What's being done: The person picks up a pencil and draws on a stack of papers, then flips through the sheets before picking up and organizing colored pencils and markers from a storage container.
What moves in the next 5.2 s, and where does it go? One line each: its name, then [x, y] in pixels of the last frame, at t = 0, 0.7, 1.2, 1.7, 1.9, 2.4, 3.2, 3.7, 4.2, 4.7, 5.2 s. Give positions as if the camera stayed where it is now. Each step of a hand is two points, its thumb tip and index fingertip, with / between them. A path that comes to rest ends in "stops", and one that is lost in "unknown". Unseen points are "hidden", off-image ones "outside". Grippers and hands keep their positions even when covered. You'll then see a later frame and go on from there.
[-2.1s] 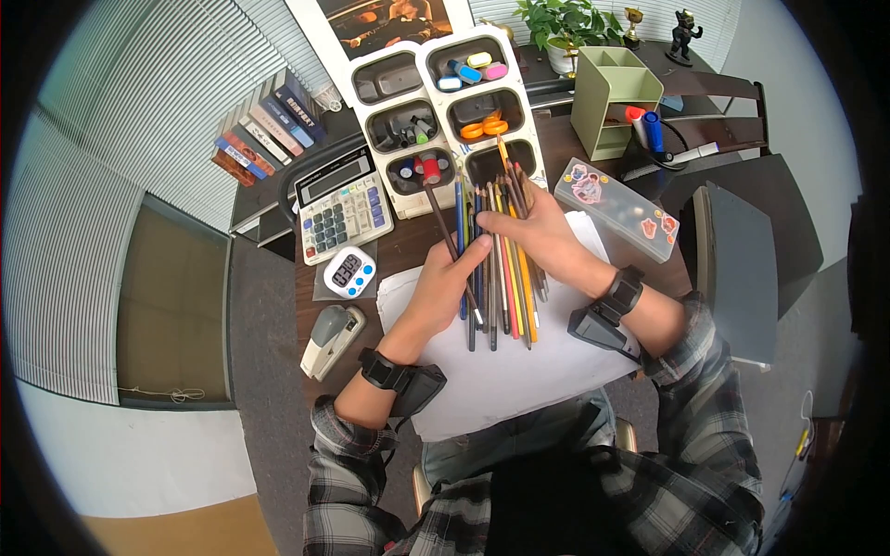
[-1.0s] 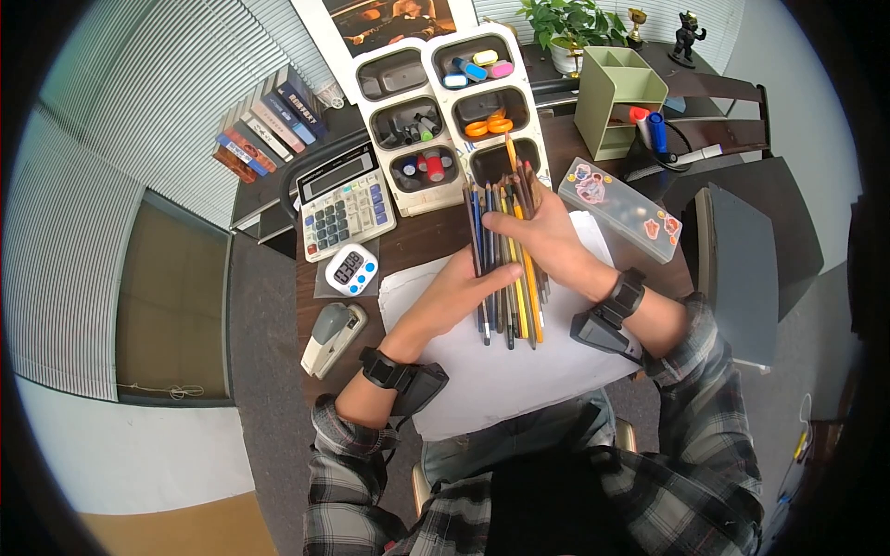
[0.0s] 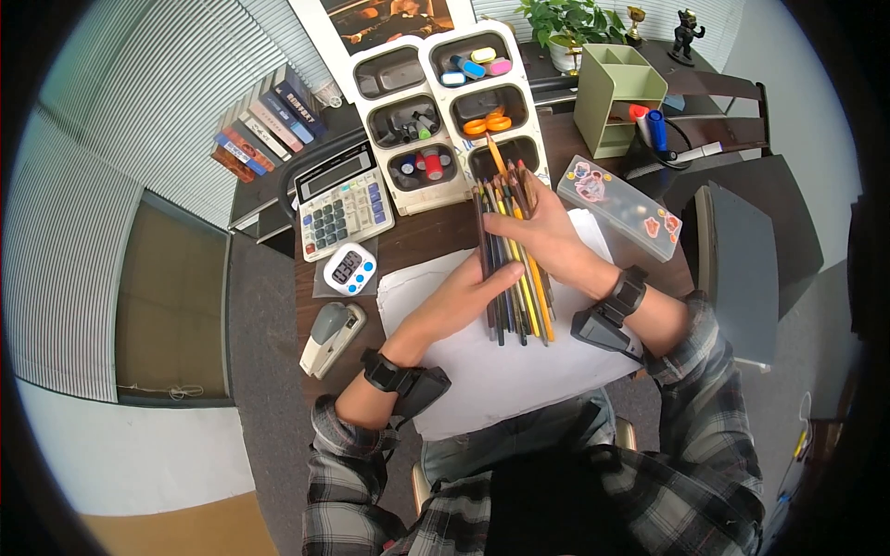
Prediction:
bunch of colored pencils: [512, 256] [517, 252] [508, 253] [494, 252] [492, 251] [471, 242] [475, 237] [462, 243] [419, 239] [421, 238] [436, 239]
left hand: [519, 267]/[523, 260] [543, 288]/[514, 226] [540, 291]/[527, 250] [527, 284]/[520, 256] [526, 279]/[517, 255] [504, 263]/[495, 254] [505, 258]/[487, 233] [504, 256]/[477, 229] [430, 220]/[430, 200] [429, 218]/[432, 198] [459, 220]/[451, 213]
right hand: [486, 221]/[489, 184] [494, 206]/[497, 179] [477, 220]/[481, 201] [466, 254]/[464, 214] [466, 260]/[461, 208] [462, 295]/[460, 221] [468, 268]/[462, 203] [471, 270]/[464, 202] [473, 261]/[455, 212] [476, 264]/[474, 237] [467, 280]/[484, 273]

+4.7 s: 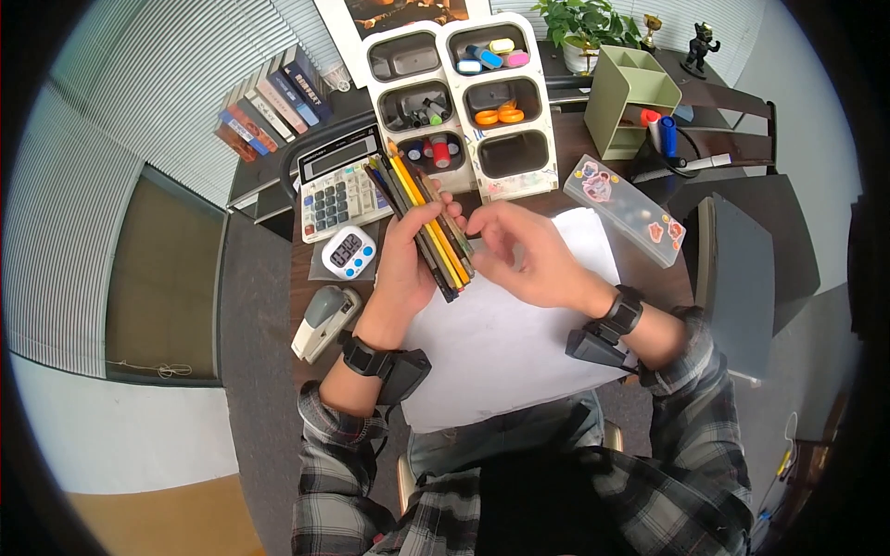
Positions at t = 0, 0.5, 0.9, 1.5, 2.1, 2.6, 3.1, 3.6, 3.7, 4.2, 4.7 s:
bunch of colored pencils: [424, 225] [440, 227] [442, 226] [417, 228] [466, 246] [467, 240] [476, 243] stops
dark gray pencil: hidden hidden [457, 209] [475, 176] [502, 261] [493, 239] hidden hidden hidden hidden hidden
left hand: [435, 205]/[439, 185] [465, 209]/[457, 202] [458, 202]/[458, 203] [434, 198]/[431, 191] [485, 231]/[493, 216] [496, 238]/[500, 220] [491, 241]/[496, 224] [490, 241]/[497, 223] [489, 242]/[498, 223] [489, 248]/[500, 224] [490, 239]/[495, 214]
right hand: [480, 255]/[479, 228] [468, 271]/[487, 264] [482, 252]/[486, 257] [504, 205]/[507, 191] [512, 183]/[512, 200] [482, 213]/[481, 207] [487, 214]/[471, 200] [485, 217]/[474, 204] [486, 216]/[475, 205] [497, 206]/[488, 200] [519, 181]/[509, 185]

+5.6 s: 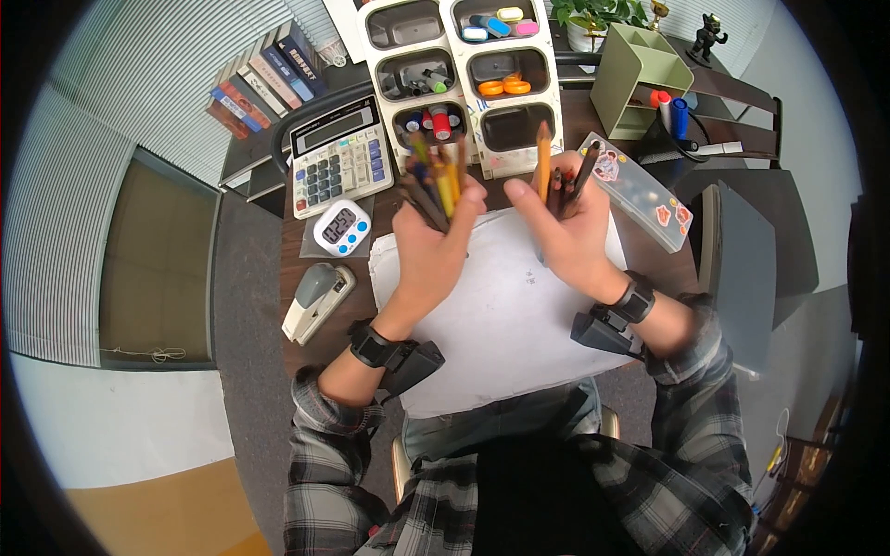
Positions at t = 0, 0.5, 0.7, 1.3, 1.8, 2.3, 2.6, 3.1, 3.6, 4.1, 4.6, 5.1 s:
bunch of colored pencils: [448, 195] [497, 173] [477, 170] [506, 181] [511, 195] [510, 206] [510, 207] [506, 207] stops
left hand: [478, 195]/[469, 180] [495, 201]/[479, 186] [487, 198]/[469, 186] [506, 224]/[486, 190] [524, 239]/[494, 204] [508, 216]/[515, 204] [504, 217]/[513, 198] [509, 215]/[520, 207] [501, 202]/[519, 205] [498, 202]/[514, 204] stops
right hand: [508, 189]/[527, 177] [501, 184]/[503, 166] [497, 189]/[502, 169] [477, 207]/[494, 171] [486, 199]/[493, 177] [495, 192]/[503, 187] [500, 191]/[508, 190] [500, 189]/[506, 194] [501, 185]/[505, 192] [502, 184]/[505, 191] [511, 172]/[502, 176] [506, 172]/[498, 176]

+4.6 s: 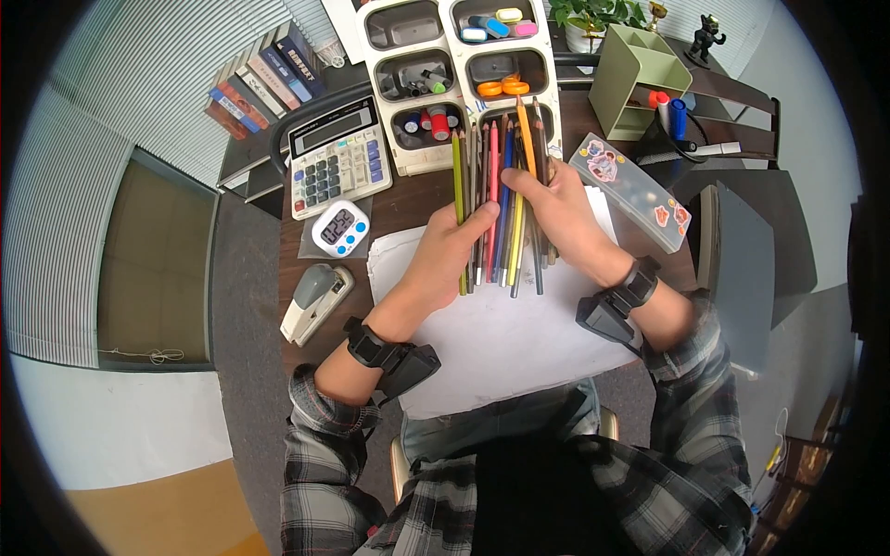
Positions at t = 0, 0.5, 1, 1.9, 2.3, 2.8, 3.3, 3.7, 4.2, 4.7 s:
left hand: [494, 205]/[506, 209] [496, 205]/[507, 207] [492, 204]/[506, 207] [491, 208]/[500, 205] [500, 212]/[499, 209] [497, 212]/[502, 203] [502, 218]/[505, 201] stops
right hand: [510, 173]/[501, 176] [505, 173]/[497, 177] [507, 174]/[502, 175] [506, 172]/[501, 166] [503, 172]/[497, 162] [500, 175]/[501, 164] [498, 174]/[501, 155] [497, 176]/[502, 151] [501, 170]/[501, 158] [502, 172]/[506, 161]

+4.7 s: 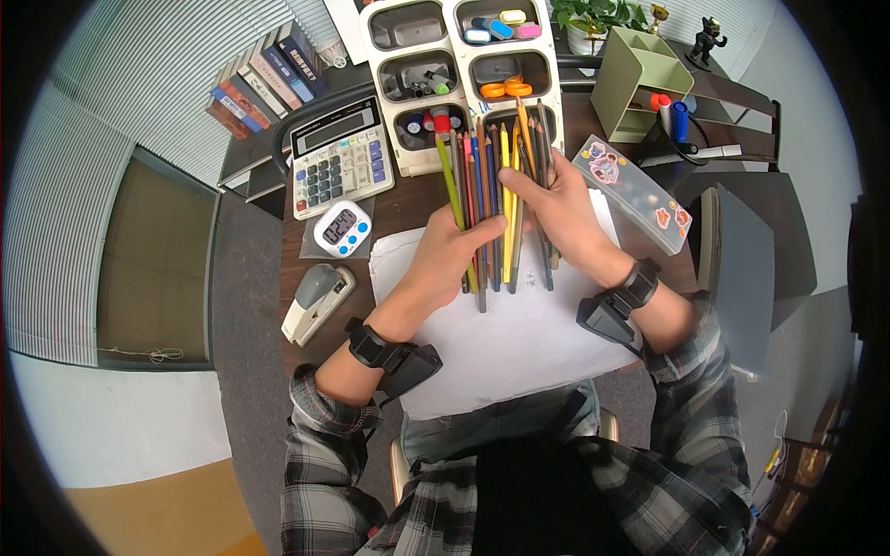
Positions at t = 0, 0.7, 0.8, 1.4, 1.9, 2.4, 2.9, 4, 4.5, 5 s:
right hand: [505, 173]/[508, 162] [505, 175]/[507, 164] [504, 174]/[507, 165] [502, 176]/[502, 166] [500, 175]/[503, 169] [504, 167]/[507, 170] [506, 169]/[508, 169] [500, 171]/[498, 173] [501, 171]/[503, 182] [507, 168]/[503, 179]

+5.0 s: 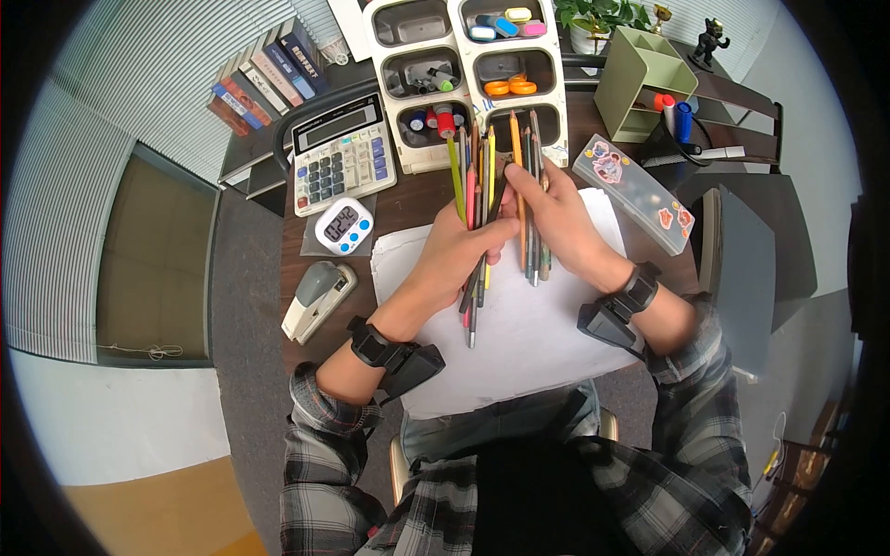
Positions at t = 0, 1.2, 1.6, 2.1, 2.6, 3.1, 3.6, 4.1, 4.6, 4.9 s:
left hand: [514, 225]/[513, 208] [514, 216]/[515, 202] [502, 216]/[509, 204] [508, 221]/[505, 207] [513, 218]/[507, 197] [497, 215]/[501, 200] [512, 219]/[502, 195] [514, 224]/[505, 194] [508, 224]/[505, 188] [518, 224]/[508, 192]
right hand: [511, 167]/[506, 178] [501, 177]/[503, 186] [502, 176]/[499, 190] [509, 172]/[495, 179] [506, 175]/[504, 200] [507, 172]/[503, 193] [504, 177]/[500, 197] stops

